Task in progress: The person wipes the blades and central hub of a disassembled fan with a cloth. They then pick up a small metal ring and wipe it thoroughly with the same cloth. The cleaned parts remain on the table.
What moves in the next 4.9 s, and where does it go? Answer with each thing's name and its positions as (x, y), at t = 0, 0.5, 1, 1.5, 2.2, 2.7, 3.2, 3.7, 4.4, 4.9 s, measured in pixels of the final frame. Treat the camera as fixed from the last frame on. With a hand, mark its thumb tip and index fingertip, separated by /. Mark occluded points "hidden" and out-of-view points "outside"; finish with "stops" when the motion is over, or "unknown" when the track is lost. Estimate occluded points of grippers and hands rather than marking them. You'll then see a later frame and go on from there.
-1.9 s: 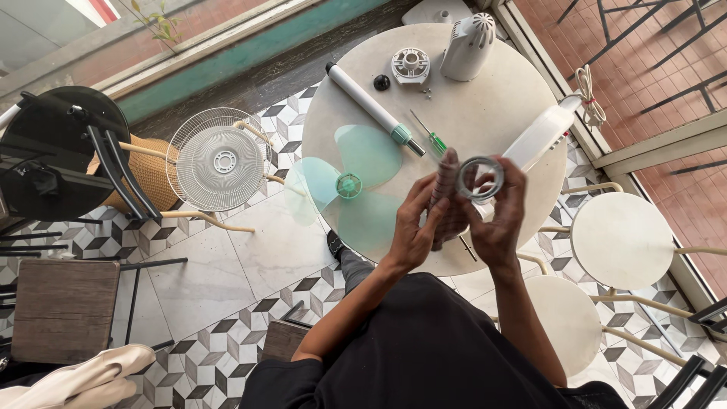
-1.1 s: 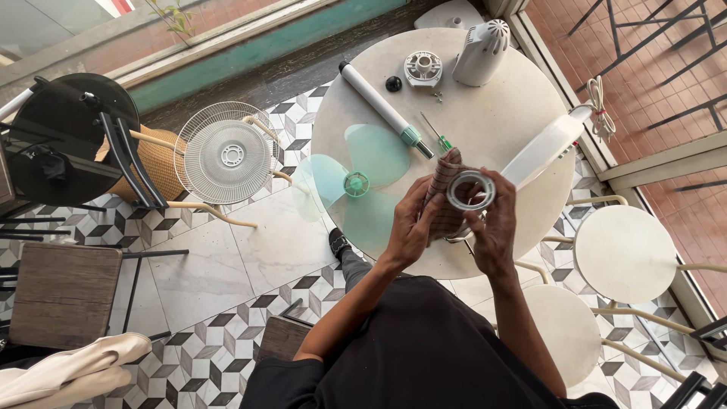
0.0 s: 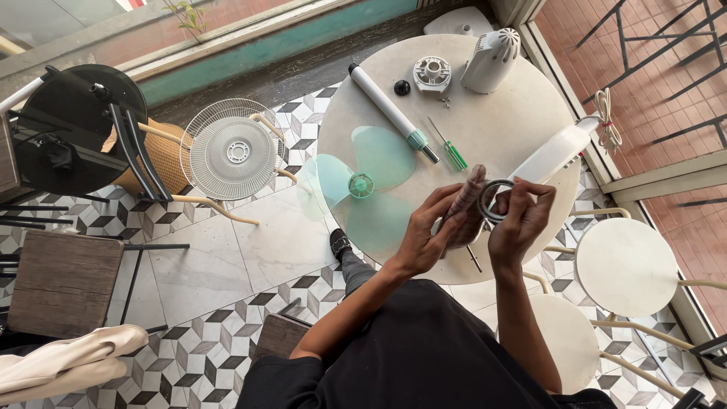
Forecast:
checked cloth: (463, 207) (458, 193) (457, 204) (464, 199) (463, 199) (448, 191) (458, 198) (462, 199) (463, 191) (466, 198)
small metal ring: (499, 201) (475, 211) (483, 208) (488, 209) (483, 213) (465, 210) (483, 212) (490, 196) (477, 205) hidden
left hand: (463, 215)/(471, 189) (455, 206)/(463, 182) (459, 211)/(465, 185) (460, 209)/(469, 184) (463, 213)/(468, 184) (445, 203)/(448, 174) (462, 211)/(466, 181) (465, 213)/(467, 180) (456, 204)/(463, 176) (463, 215)/(472, 187)
right hand: (516, 184)/(513, 186) (492, 194)/(489, 197) (502, 190)/(498, 192) (499, 190)/(504, 184) (502, 196)/(487, 187) (460, 226)/(483, 188) (464, 213)/(491, 191) (513, 194)/(494, 185) (480, 208)/(473, 191) (483, 203)/(474, 187)

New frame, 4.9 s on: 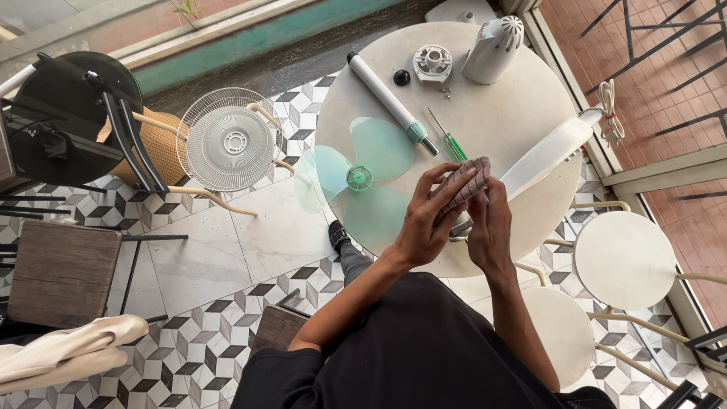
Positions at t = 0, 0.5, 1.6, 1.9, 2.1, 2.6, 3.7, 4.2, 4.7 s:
left hand: (462, 203)/(470, 173) (470, 209)/(479, 176) (467, 205)/(472, 173) (465, 204)/(469, 171) (463, 198)/(465, 163) (463, 192)/(465, 157) (469, 209)/(471, 172) (465, 199)/(464, 159) (469, 209)/(474, 172)
right hand: (482, 190)/(473, 175) (491, 190)/(474, 171) (486, 189)/(484, 185) (494, 191)/(491, 170) (488, 190)/(488, 168) (490, 194)/(500, 165) (493, 190)/(495, 165) stops

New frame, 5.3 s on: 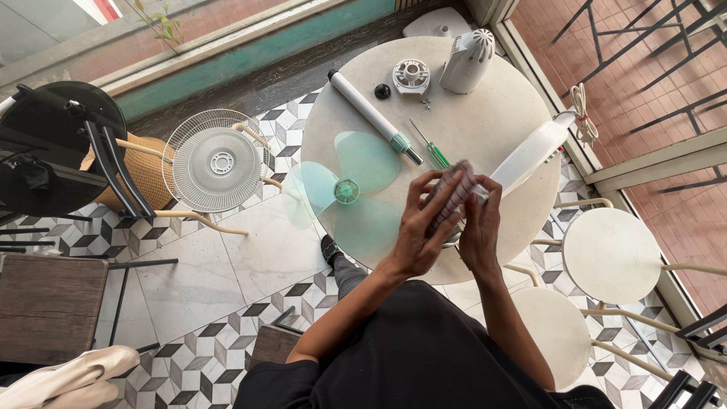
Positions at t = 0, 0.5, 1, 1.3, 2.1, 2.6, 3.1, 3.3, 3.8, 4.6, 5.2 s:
small metal ring: (479, 193) (480, 198) (468, 197) (464, 194) (464, 194) (467, 195) (470, 195) stops
right hand: (476, 195)/(472, 181) (482, 199)/(474, 190) (490, 202)/(471, 194) (485, 197)/(470, 193) (480, 200)/(465, 204) (480, 197)/(460, 191) (475, 200)/(469, 193) (484, 199)/(466, 193) (488, 204)/(467, 200) (482, 202)/(465, 201) (481, 204)/(460, 197)

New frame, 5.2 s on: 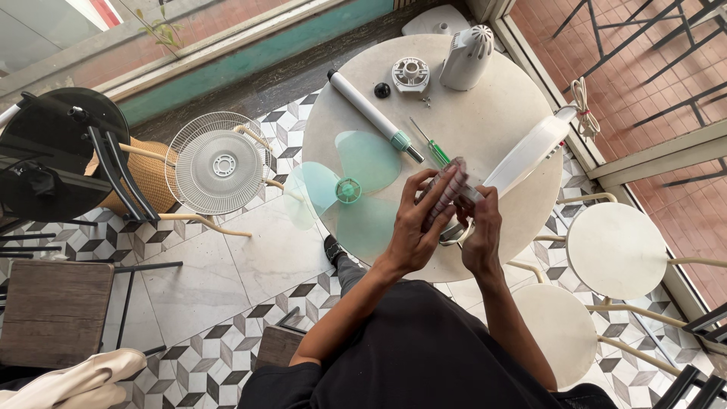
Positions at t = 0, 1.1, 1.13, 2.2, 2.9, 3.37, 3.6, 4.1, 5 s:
right hand: (482, 199)/(461, 193) (486, 198)/(466, 200) (485, 198)/(465, 200) (484, 196)/(466, 197) (483, 198)/(463, 196) (487, 196)/(467, 198) (484, 201)/(466, 197) (492, 197)/(472, 198) (464, 201)/(457, 183)

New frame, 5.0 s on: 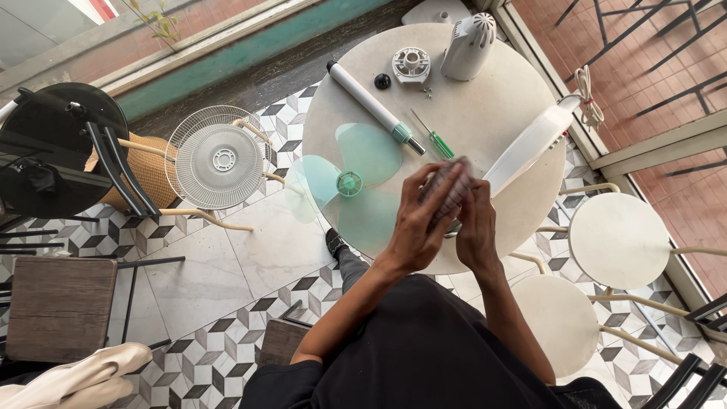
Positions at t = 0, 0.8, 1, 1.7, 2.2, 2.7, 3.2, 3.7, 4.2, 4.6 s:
left hand: (453, 209)/(456, 170) (453, 201)/(454, 163) (460, 213)/(465, 177) (462, 215)/(468, 176) (454, 202)/(457, 164) (462, 218)/(467, 180) (455, 198)/(453, 157) (464, 218)/(469, 181) (455, 201)/(453, 161) (454, 197)/(452, 156)
right hand: (465, 195)/(458, 177) (476, 193)/(466, 188) (474, 191)/(463, 188) (479, 194)/(464, 188) (480, 195)/(464, 184) (477, 196)/(463, 188) (484, 196)/(465, 194) (483, 196)/(466, 188) (484, 195)/(466, 195) (480, 195)/(463, 193)

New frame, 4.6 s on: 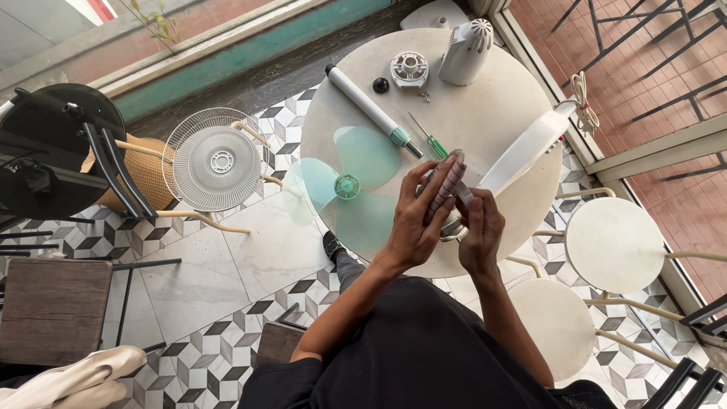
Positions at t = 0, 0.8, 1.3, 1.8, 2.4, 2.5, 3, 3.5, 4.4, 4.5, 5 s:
checked cloth: (445, 184) (453, 195) (452, 192) (446, 187) (453, 193) (445, 188) (456, 198) (454, 194) (447, 189) (454, 196) (443, 191)
small metal ring: (463, 194) hidden hidden (465, 202) hidden hidden hidden hidden (475, 214) (472, 216) hidden
left hand: (452, 199)/(450, 159) (457, 218)/(460, 180) (459, 211)/(461, 173) (455, 204)/(456, 166) (460, 214)/(465, 178) (452, 207)/(454, 169) (463, 221)/(469, 184) (461, 214)/(466, 175) (454, 207)/(456, 170) (460, 216)/(465, 180) (452, 210)/(453, 173)
right hand: (477, 197)/(461, 196) (477, 198)/(456, 196) (477, 200)/(460, 192) (478, 195)/(457, 192) (477, 199)/(461, 189) (481, 198)/(458, 195) (478, 199)/(463, 184) (470, 202)/(476, 184) (457, 202)/(467, 189) stops

